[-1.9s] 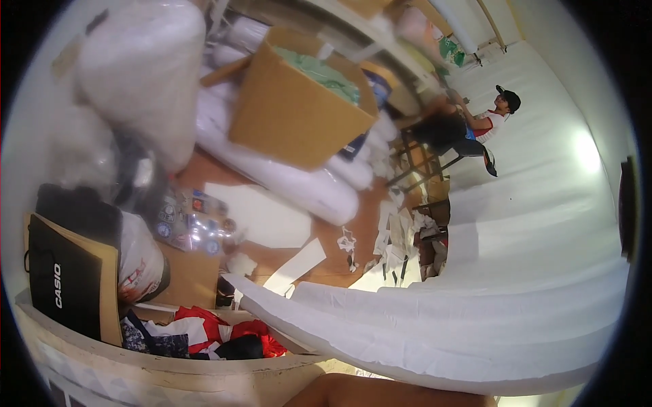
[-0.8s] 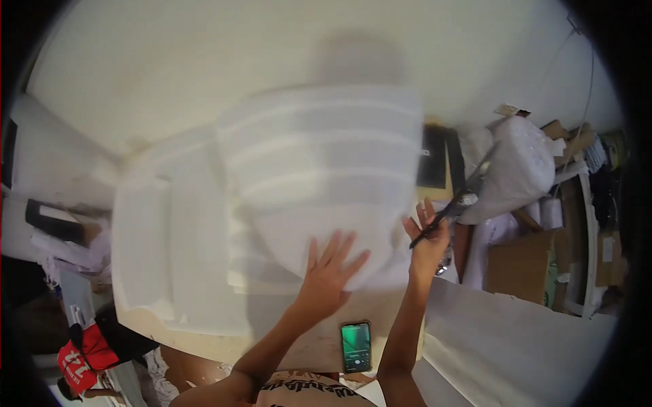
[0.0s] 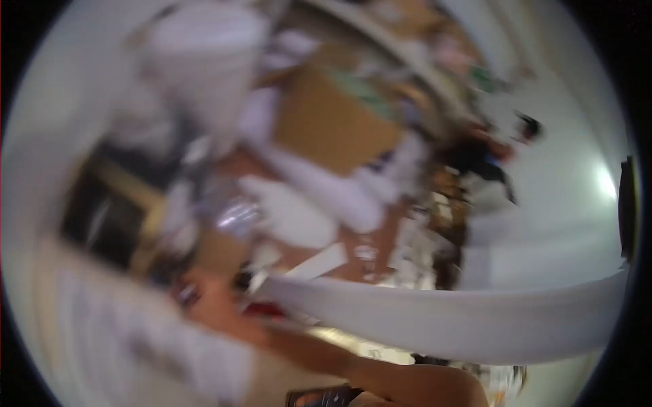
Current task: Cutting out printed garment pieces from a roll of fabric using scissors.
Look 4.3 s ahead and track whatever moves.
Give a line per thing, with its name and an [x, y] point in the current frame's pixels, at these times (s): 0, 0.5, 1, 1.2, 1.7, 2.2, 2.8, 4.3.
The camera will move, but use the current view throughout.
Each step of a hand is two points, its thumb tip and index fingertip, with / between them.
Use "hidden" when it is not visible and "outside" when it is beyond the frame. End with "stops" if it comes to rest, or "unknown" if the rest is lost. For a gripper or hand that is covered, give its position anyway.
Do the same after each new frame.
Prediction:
large black-handled scissors: [186, 295] [155, 294] [150, 331] [146, 327] [150, 338] [161, 335] [233, 357] outside
white sheet with layered sleeve panels: [143, 341] [118, 321] [89, 293] [95, 289] [103, 305] [165, 364] [161, 397] hidden
left hand: outside outside/[168, 396] [185, 385]/[158, 372] [198, 396]/[171, 382] outside outside outside outside
right hand: [186, 281]/[195, 275] [197, 317]/[192, 301] [189, 338]/[177, 315] [188, 335]/[175, 313] [189, 342]/[176, 325] [186, 353]/[174, 339] [258, 338]/[247, 347] outside

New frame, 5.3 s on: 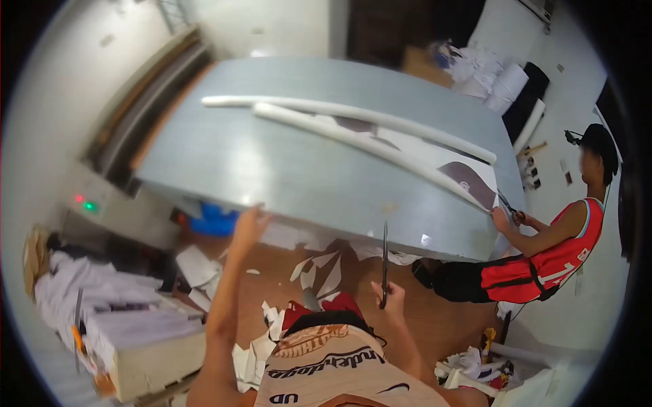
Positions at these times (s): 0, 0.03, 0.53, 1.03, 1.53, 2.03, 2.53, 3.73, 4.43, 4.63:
large black-handled scissors: [385, 267] [387, 264] [386, 186] [372, 155] [321, 163] [323, 158] [327, 161] [311, 155] stops
long curling printed sheet: [392, 148] [392, 148] [394, 133] [367, 145] [363, 150] stops
brown sleeve piece with tiger logo: hidden hidden hidden [295, 114] [293, 121] [302, 125] stops
left hand: [270, 215]/[262, 206] [278, 199]/[271, 189] [341, 107]/[344, 103] [313, 145]/[311, 139] [309, 148]/[307, 145] [309, 146]/[308, 148] stops
right hand: [372, 284]/[378, 290] [373, 279]/[378, 285] [370, 196]/[372, 202] [359, 162]/[362, 168] [311, 167]/[311, 176] [313, 166]/[319, 172] [320, 169]/[327, 174] [298, 155]/[298, 161] [295, 152]/[294, 157] [296, 153]/[294, 157]

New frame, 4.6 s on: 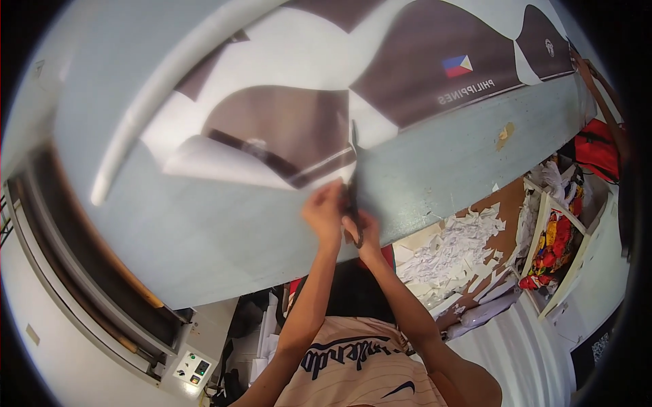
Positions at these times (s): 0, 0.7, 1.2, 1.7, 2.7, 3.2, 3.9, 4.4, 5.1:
large black-handled scissors: [354, 183] [360, 157] [371, 144] [384, 134] [401, 95] [373, 90] [347, 94] [291, 86] [248, 77]
long curling printed sheet: [387, 56] [389, 56] [390, 57] [388, 62] [368, 53] [350, 43] [333, 42] [309, 42] [247, 43]
left hand: [337, 181]/[335, 183] [336, 181]/[334, 183] [336, 180]/[335, 183] [336, 181]/[335, 183] [333, 180]/[332, 189] [332, 181]/[332, 190] [330, 182]/[329, 189] [327, 182]/[327, 191] [322, 183]/[324, 191]
right hand: [342, 217]/[343, 219] [351, 190]/[356, 195] [363, 181]/[379, 188] [384, 173]/[406, 175] [433, 125]/[449, 110] [413, 120]/[423, 107] [360, 121]/[378, 109] [321, 107]/[336, 100] [280, 85]/[294, 68]

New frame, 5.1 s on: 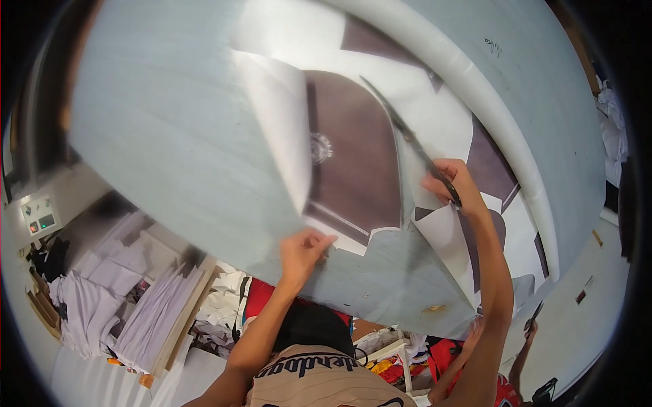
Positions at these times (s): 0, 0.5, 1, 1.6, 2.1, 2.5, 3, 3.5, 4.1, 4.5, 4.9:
large black-handled scissors: [412, 138] [411, 129] [410, 126] [407, 123] [419, 129] [418, 122] [399, 107] [393, 96] [374, 81] [370, 76] [358, 74]
brown sleeve piece with tiger logo: [341, 153] [340, 153] [342, 153] [340, 150] [299, 156] [301, 156] [302, 154] [304, 155] [299, 158] [295, 158] [289, 157]
left hand: [332, 238]/[325, 242] [330, 237]/[323, 242] [330, 238]/[323, 242] [322, 236]/[316, 231] [261, 191]/[258, 166] [289, 204]/[227, 175] [293, 210]/[228, 177] stops
right hand: [418, 182]/[436, 188] [425, 174]/[443, 173] [424, 173]/[443, 170] [424, 167]/[444, 163] [425, 166]/[444, 163] [427, 162]/[445, 161] [420, 147]/[439, 146] [419, 136]/[442, 130] [408, 117]/[432, 106] [408, 115]/[432, 97] [399, 105]/[421, 84]

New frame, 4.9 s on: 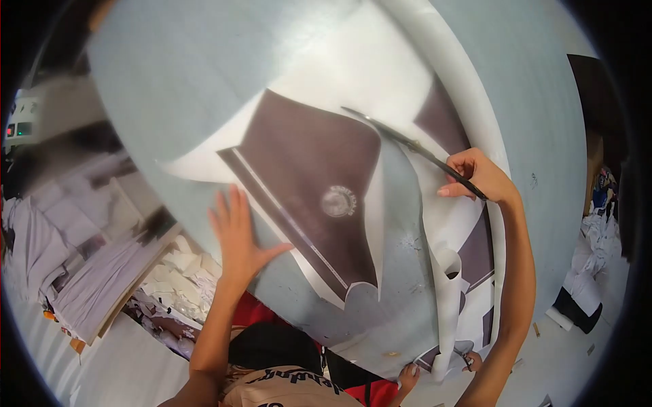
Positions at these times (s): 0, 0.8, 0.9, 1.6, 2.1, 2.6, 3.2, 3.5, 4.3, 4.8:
large black-handled scissors: [416, 147] [392, 131] [388, 129] [361, 129] [399, 353] [363, 379] [256, 348] [248, 265] [169, 246] [152, 221]
brown sleeve piece with tiger logo: [310, 190] [297, 184] [298, 183] [280, 196] [264, 221] [264, 239] [263, 222] [242, 197] [212, 195] [206, 200]
right hand: [439, 194]/[465, 183] [421, 181]/[449, 166] [413, 177]/[446, 165] [357, 175]/[393, 173] [385, 355]/[370, 359] [348, 375]/[340, 375] [226, 349]/[227, 353] [199, 260]/[212, 261] [146, 262]/[154, 270] [134, 246]/[144, 258]

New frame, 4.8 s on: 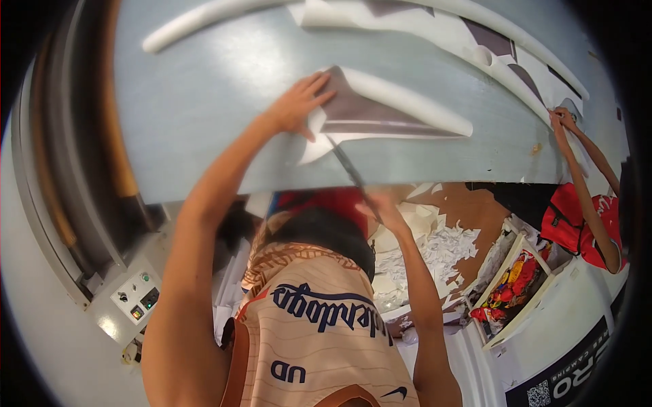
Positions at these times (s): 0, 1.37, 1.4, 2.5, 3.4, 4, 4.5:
large black-handled scissors: [351, 173] [313, 175] [311, 176] [334, 159] [336, 135] [334, 130] [339, 171]
left hand: [311, 136]/[336, 89] [312, 137]/[319, 88] [313, 137]/[320, 88] [316, 136]/[321, 88] [312, 136]/[313, 77] [312, 134]/[324, 76] [313, 132]/[323, 84]
right hand: [355, 206]/[368, 209] [298, 201]/[305, 210] [295, 200]/[302, 210] [323, 186]/[333, 196] [339, 172]/[350, 175] [332, 160]/[348, 167] [336, 204]/[352, 210]

